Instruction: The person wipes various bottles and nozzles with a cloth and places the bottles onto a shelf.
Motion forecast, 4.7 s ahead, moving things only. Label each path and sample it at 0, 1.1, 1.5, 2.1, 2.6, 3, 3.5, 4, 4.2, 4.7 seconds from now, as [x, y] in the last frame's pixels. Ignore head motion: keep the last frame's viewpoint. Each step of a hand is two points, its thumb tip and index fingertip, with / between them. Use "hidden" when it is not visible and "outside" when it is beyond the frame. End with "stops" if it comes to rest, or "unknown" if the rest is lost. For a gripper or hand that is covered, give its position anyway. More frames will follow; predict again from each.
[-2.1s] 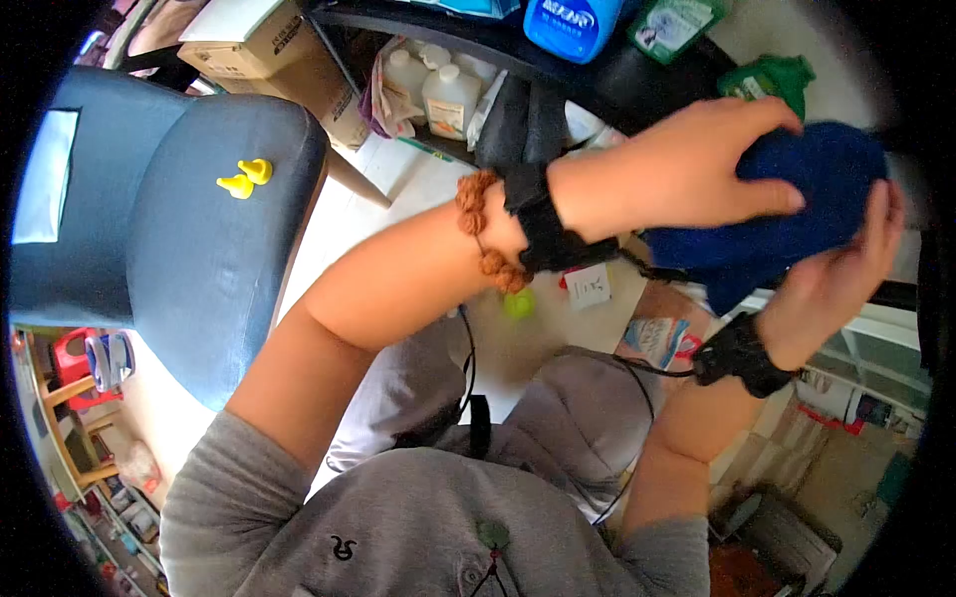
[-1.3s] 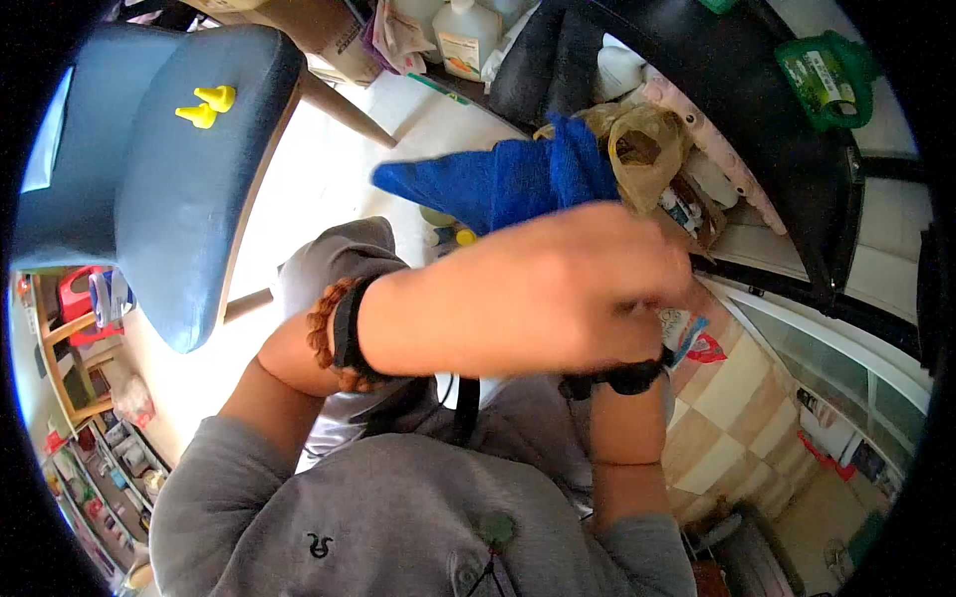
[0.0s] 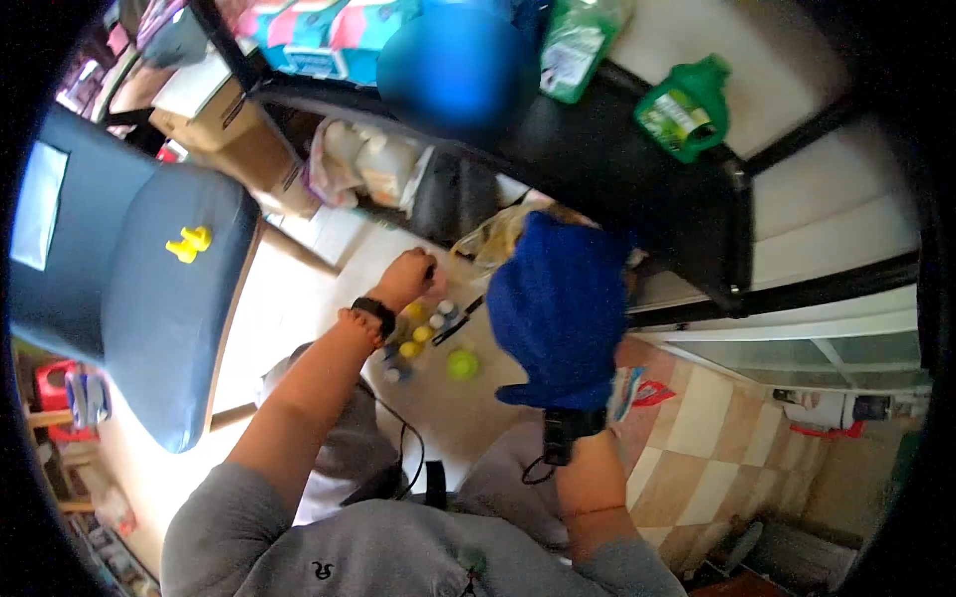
blue cloth: [560, 306] [489, 364] [547, 306] [549, 315] [554, 314] [554, 315] [573, 312] stops
clear pump bottle with pink label: [433, 279] [479, 262] [481, 287] [492, 387] [489, 352] [489, 306] [494, 300] [493, 307] [492, 306] [497, 339]
left hand: [431, 284]/[434, 266] [501, 296]/[480, 239] [498, 333]/[486, 267] [493, 389]/[519, 317] [485, 377]/[502, 313] [498, 339]/[487, 277] [493, 334]/[486, 268] [484, 336]/[478, 268] [488, 335]/[478, 269] [479, 372]/[495, 322]
right hand: [527, 267]/[538, 231] [500, 297]/[467, 282] [488, 315]/[497, 275] [523, 293]/[543, 246] [507, 319]/[512, 264] [512, 288]/[516, 252] [526, 279]/[532, 244] [525, 290]/[502, 246] [526, 286]/[504, 241] [517, 309]/[507, 273]

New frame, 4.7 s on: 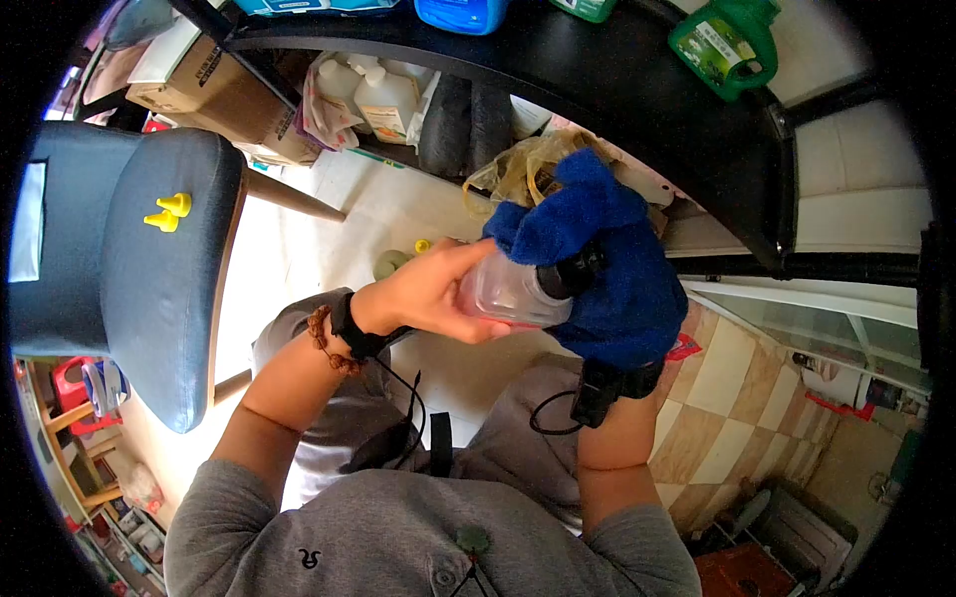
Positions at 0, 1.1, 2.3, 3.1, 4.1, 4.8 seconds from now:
blue cloth: [612, 266] [597, 252] [466, 283] [510, 306] [562, 287] [506, 315]
clear pump bottle with pink label: [515, 291] [512, 257] [412, 150] [424, 207] [494, 249] [430, 196]
left hand: [494, 331]/[512, 270] [526, 296]/[515, 234] [408, 148]/[415, 128] [410, 222]/[423, 162] [516, 287]/[499, 194] [445, 237]/[418, 137]
right hand: [541, 258]/[527, 213] [532, 248]/[519, 200] [428, 274]/[459, 195] [427, 298]/[473, 211] [483, 275]/[507, 219] [440, 262]/[462, 198]

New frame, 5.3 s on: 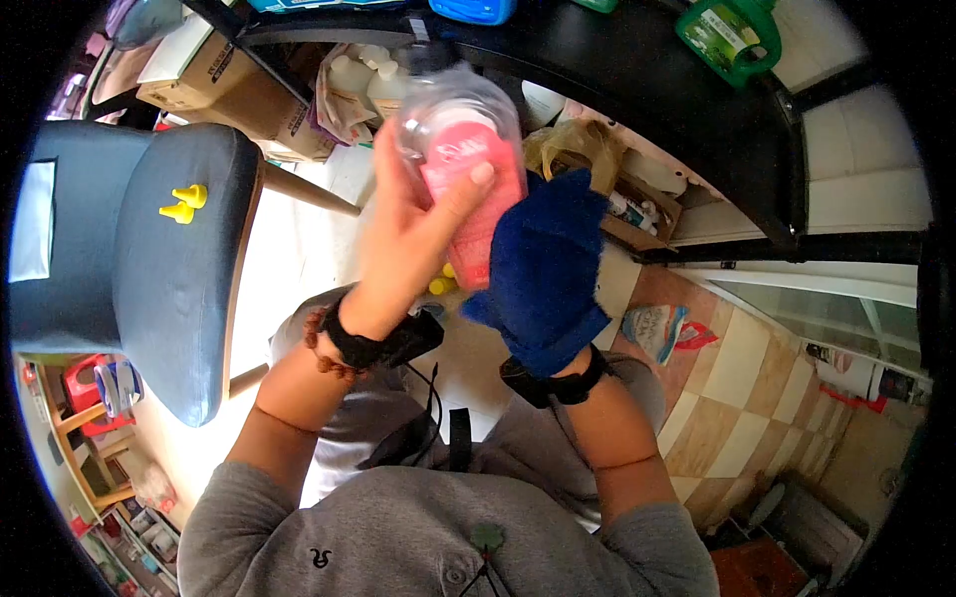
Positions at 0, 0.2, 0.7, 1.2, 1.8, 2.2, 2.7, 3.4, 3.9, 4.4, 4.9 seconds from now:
blue cloth: [545, 272] [582, 260] [538, 255] [577, 259] [522, 297] [563, 300] [536, 297] [579, 256] [610, 292] [612, 165] [637, 99]
clear pump bottle with pink label: [463, 167] [523, 225] [406, 159] [464, 193] [515, 181] [560, 199] [538, 170] [501, 185] [494, 142] outside outside
left hand: [489, 170]/[425, 107] [538, 244]/[503, 166] [324, 113]/[382, 98] [400, 145]/[451, 134] [524, 224]/[440, 152] [522, 249]/[485, 163] [495, 225]/[443, 147] [502, 227]/[431, 148] [519, 172]/[448, 103] [658, 3]/outside outside
right hand: [482, 246]/[502, 196] [531, 233]/[539, 192] [470, 240]/[504, 154] [490, 232]/[525, 158] [474, 254]/[473, 210] [509, 265]/[496, 221] [492, 261]/[486, 222] [550, 258]/[543, 213] [567, 253]/[570, 195] [581, 24]/outside outside

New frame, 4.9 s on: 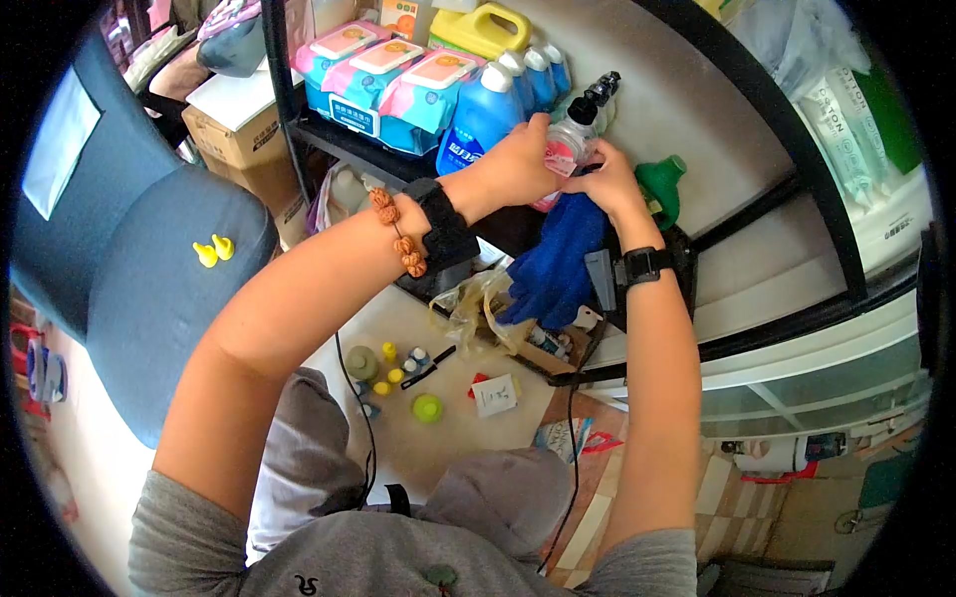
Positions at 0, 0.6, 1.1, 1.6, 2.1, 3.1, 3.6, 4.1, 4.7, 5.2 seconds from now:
blue cloth: [560, 261] [566, 274] [509, 284] [531, 360] [515, 372] [499, 382] [467, 408] [484, 394] [472, 389] [499, 383]
clear pump bottle with pink label: [565, 149] [523, 212] stops
pale green capped bottle: [360, 363] [360, 363] [360, 363] [366, 361] [373, 360] [365, 337] [451, 338] [460, 378] [437, 374] [455, 375]
left hand: [555, 178]/[547, 120] [533, 322]/[526, 239] [508, 345]/[530, 314] [418, 346]/[429, 306] [368, 360]/[370, 342] [365, 343]/[361, 310] [456, 385]/[428, 295] [448, 420]/[445, 372] [446, 405]/[429, 363] [463, 395]/[468, 385]
right hand: [559, 186]/[576, 147] [598, 228]/[627, 199] [482, 360]/[505, 343] [497, 351]/[517, 323] [493, 352]/[508, 325] [480, 357]/[491, 329] [436, 363]/[441, 332] [451, 361]/[464, 323] [435, 387]/[447, 352] [472, 348]/[469, 326]

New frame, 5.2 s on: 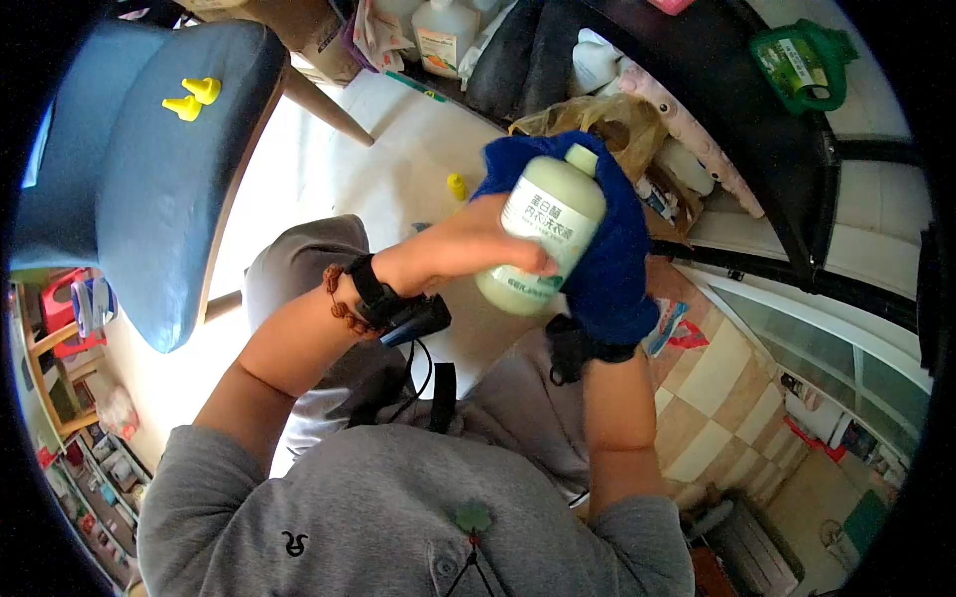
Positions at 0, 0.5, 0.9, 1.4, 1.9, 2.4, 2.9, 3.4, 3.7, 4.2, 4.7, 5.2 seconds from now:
blue cloth: [609, 254] [619, 258] [596, 272] [626, 269] [648, 272] [635, 272] [628, 306] [596, 302] [588, 324] [590, 295] [596, 281] [616, 293]
pale green capped bottle: [544, 231] [547, 217] [551, 179] [546, 211] [548, 264] [553, 241] [538, 196] [501, 212] [580, 222] [515, 258] [506, 195] [337, 92]
left hand: [554, 267]/[561, 247] [563, 264]/[571, 212] [553, 240]/[529, 144] [554, 272]/[541, 183] [543, 326]/[562, 271] [548, 305]/[567, 225] [548, 264]/[553, 189] [546, 301]/[516, 165] [568, 284]/[567, 114] [480, 187]/[494, 191] [553, 207]/[498, 90] [365, 139]/outside
right hand: [576, 192]/[572, 157] [538, 212]/[565, 144] [536, 178]/[582, 125] [549, 206]/[543, 149] [609, 228]/[569, 187] [562, 232]/[565, 176] [527, 235]/[604, 131] [525, 272]/[563, 182] [518, 234]/[542, 176] [501, 260]/[508, 223] [509, 212]/[532, 141] [574, 247]/[588, 232]

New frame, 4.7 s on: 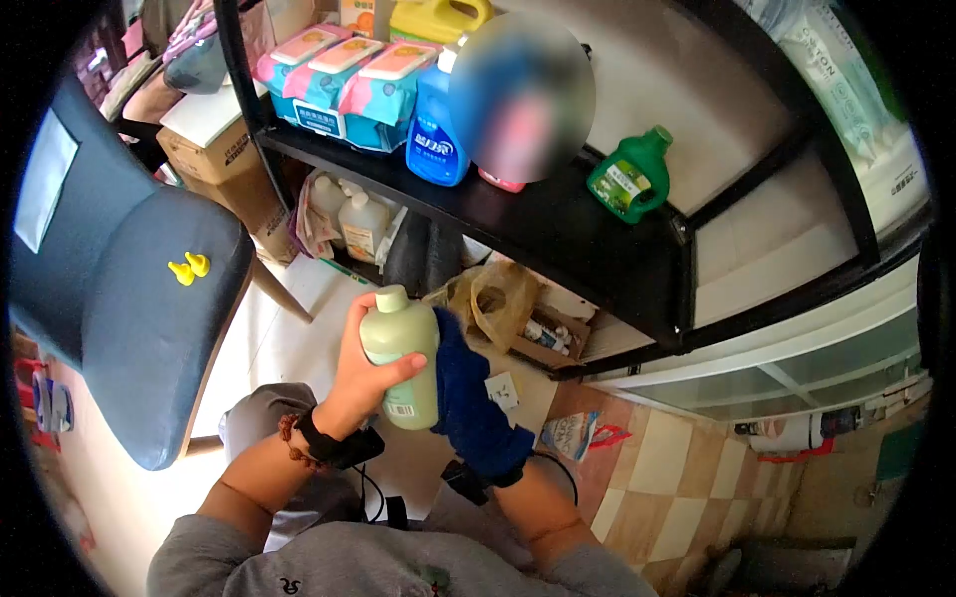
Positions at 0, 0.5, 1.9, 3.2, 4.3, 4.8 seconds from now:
blue cloth: [475, 403] [504, 412] [634, 255] [426, 417] [414, 345] [400, 327]
pale green capped bottle: [402, 358] [316, 312] [378, 350] [532, 310] [577, 181] [592, 145]
dark green detergent jug: [630, 176] [630, 176] [653, 187] [562, 206] stops
left hand: [426, 361]/[393, 295] [333, 338]/[291, 235] [405, 388]/[373, 286] [437, 353]/[493, 307] [441, 354]/[421, 289] [424, 347]/[406, 286]
right hand: [410, 369]/[419, 321] [466, 387]/[475, 374] [687, 183]/[706, 160] [552, 400]/[491, 258] [585, 184]/[600, 134] [591, 142]/[599, 108]

